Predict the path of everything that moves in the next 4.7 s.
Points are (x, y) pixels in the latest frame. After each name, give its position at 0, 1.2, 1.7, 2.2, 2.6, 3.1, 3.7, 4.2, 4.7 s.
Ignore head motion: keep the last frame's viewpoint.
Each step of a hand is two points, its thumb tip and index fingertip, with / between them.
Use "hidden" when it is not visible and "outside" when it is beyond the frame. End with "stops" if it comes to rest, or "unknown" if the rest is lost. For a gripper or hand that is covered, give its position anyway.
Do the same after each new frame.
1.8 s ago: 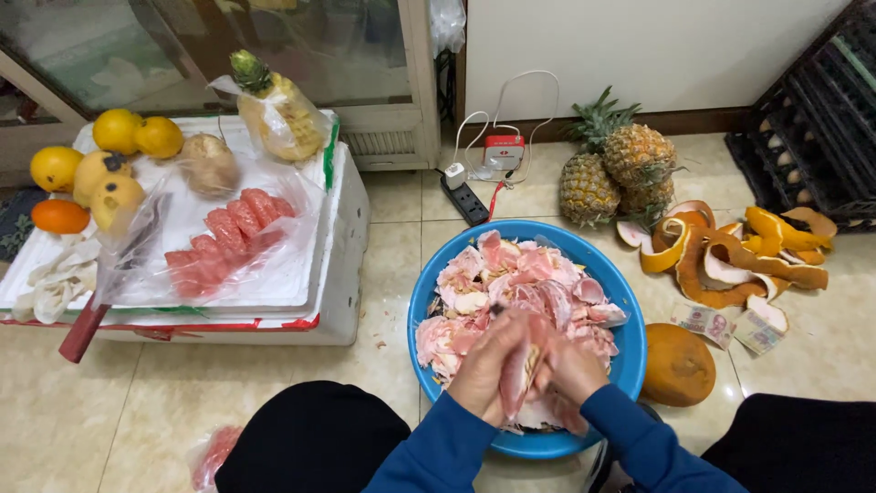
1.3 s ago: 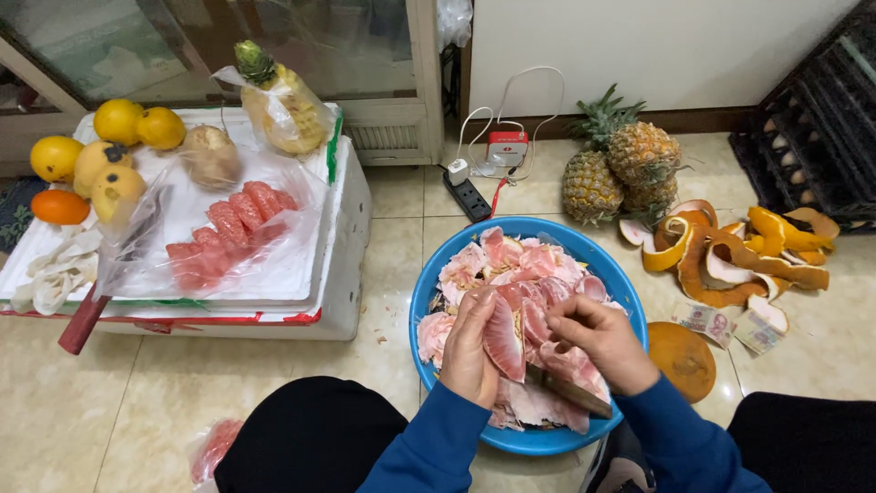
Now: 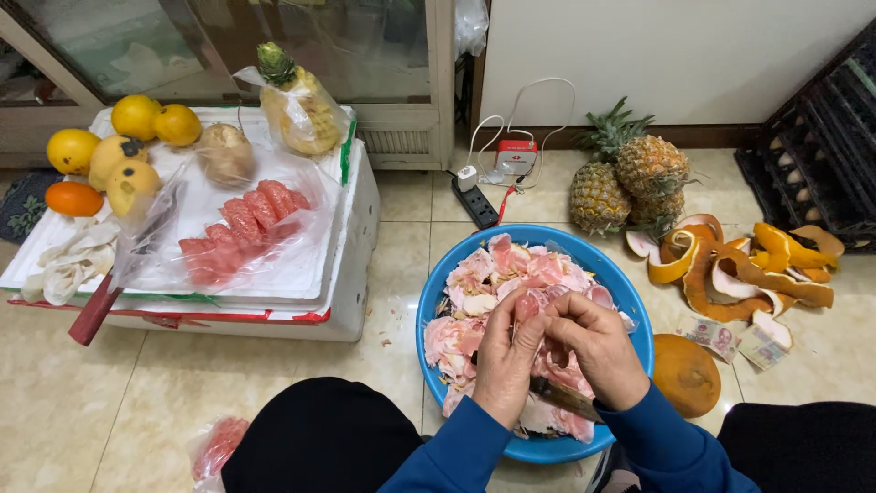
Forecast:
pink pomelo segment: (531, 312) (484, 318) (479, 319) (489, 323) (486, 325) (497, 327) stops
left hand: (537, 316)/(525, 289) (465, 302)/(462, 274) (460, 302)/(465, 278) (466, 299)/(466, 285) (461, 298)/(457, 288) (491, 295)/(486, 281) (496, 296)/(486, 286) (498, 297)/(478, 291) (496, 298)/(470, 298)
right hand: (543, 321)/(551, 331) (517, 349)/(522, 348) (505, 362)/(519, 368) (537, 347)/(545, 355) (520, 345)/(521, 315) (521, 343)/(532, 346) stops

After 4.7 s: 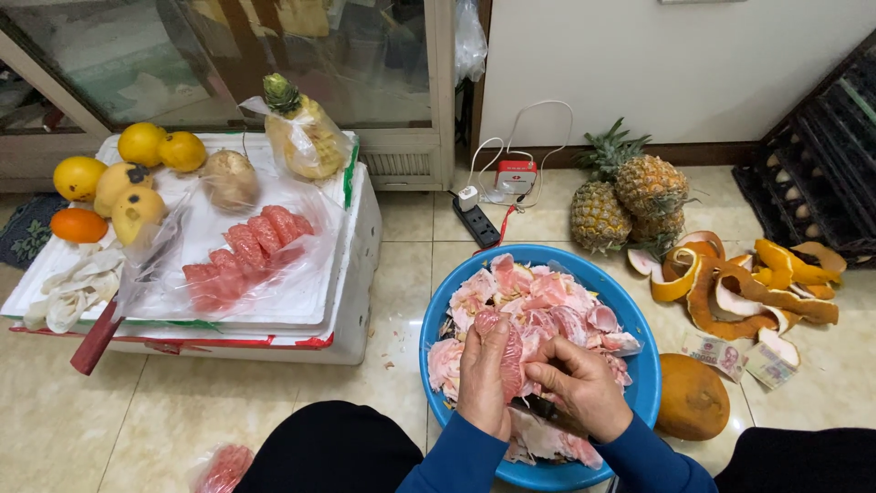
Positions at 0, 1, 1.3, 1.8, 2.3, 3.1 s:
left hand: (501, 322)/(474, 321) (500, 318)/(478, 319) (499, 320)/(490, 309) (501, 318)/(475, 324) (497, 319)/(504, 307) (511, 320)/(519, 305)
right hand: (528, 368)/(537, 374) (525, 367)/(531, 376) (525, 366)/(530, 376) (527, 366)/(530, 368) (533, 369)/(541, 375) (547, 361)/(548, 338)

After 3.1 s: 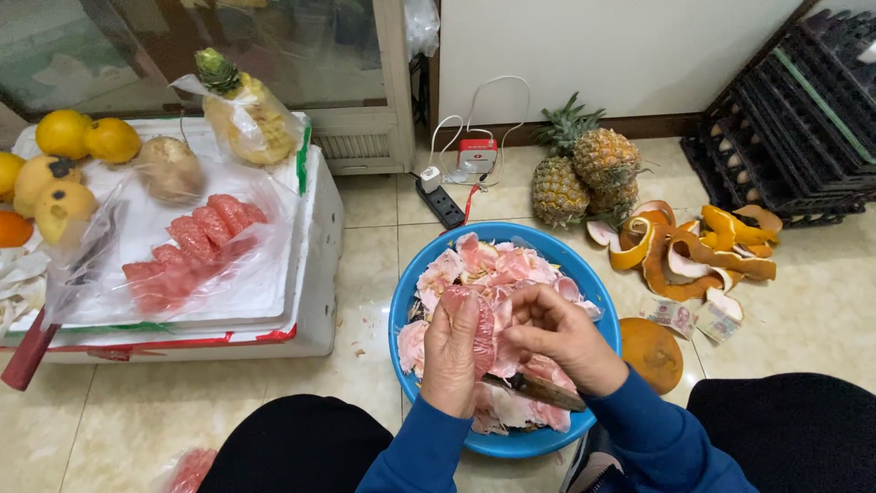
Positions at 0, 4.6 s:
pink pomelo segment: (476, 329) (581, 324)
left hand: (472, 297)/(481, 281) (585, 329)/(593, 312)
right hand: (510, 334)/(511, 313) (611, 326)/(615, 298)

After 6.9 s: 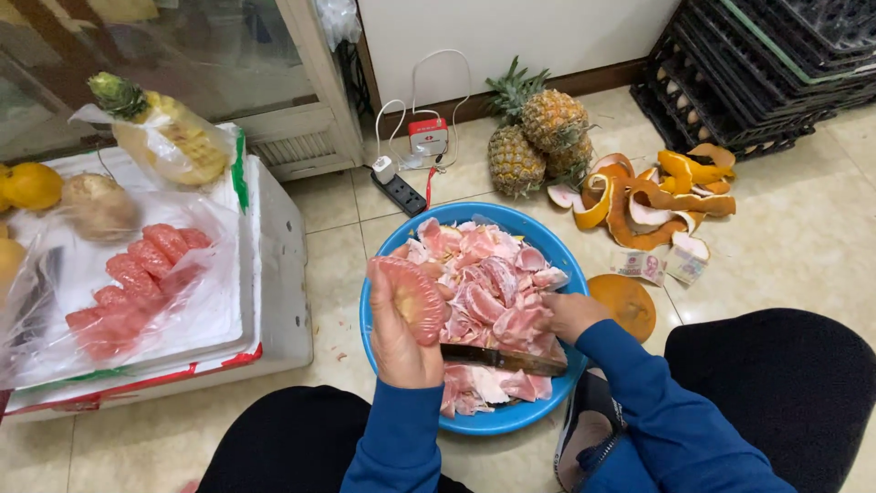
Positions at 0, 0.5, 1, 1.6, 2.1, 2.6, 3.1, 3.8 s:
pink pomelo segment: (415, 297) (455, 297) (460, 303) (468, 313) (446, 311) (416, 275) stops
left hand: (369, 274)/(403, 250) (434, 276)/(436, 251) (449, 280)/(440, 268) (450, 283)/(449, 280) (433, 275)/(432, 283) (399, 239)/(403, 244) (393, 241)/(398, 250) (387, 252)/(390, 255)
right hand: (540, 316)/(543, 309) (478, 287)/(475, 271) (466, 288)/(467, 278) (479, 293)/(478, 283) (457, 288)/(455, 275) (424, 255)/(423, 240) (416, 271)/(417, 259) (423, 262)/(425, 255)

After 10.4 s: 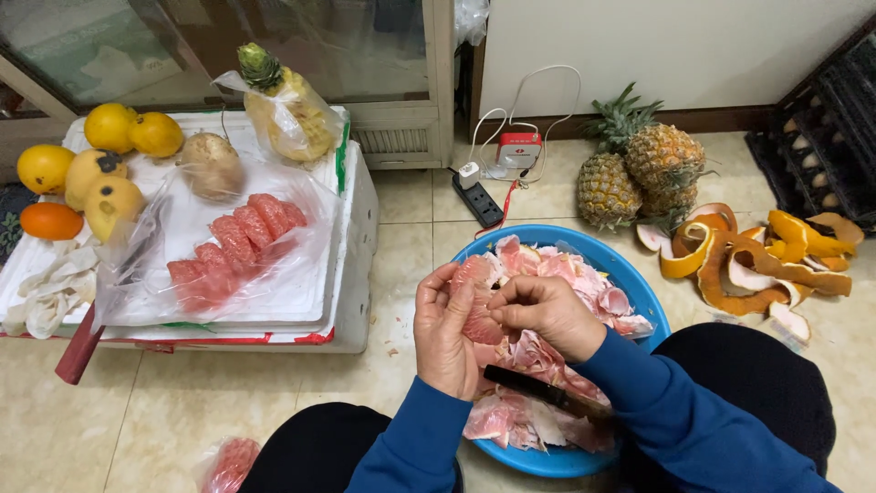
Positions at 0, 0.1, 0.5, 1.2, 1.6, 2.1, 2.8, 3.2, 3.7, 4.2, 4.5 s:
left hand: (464, 281)/(451, 267) (466, 283)/(455, 269) (447, 275)/(445, 262) (463, 278)/(454, 264) (457, 280)/(455, 266) (452, 276)/(445, 263) (453, 281)/(444, 267) (446, 276)/(443, 261) (460, 283)/(453, 266) (438, 277)/(449, 262) (442, 279)/(454, 264)
right hand: (491, 316)/(490, 307) (495, 317)/(492, 308) (497, 302)/(496, 292) (488, 328)/(488, 321) (490, 330)/(490, 320) (485, 325)/(485, 316) (502, 299)/(502, 289) (495, 324)/(494, 315) (500, 328)/(503, 323) (517, 314)/(514, 305) (508, 309)/(507, 307)

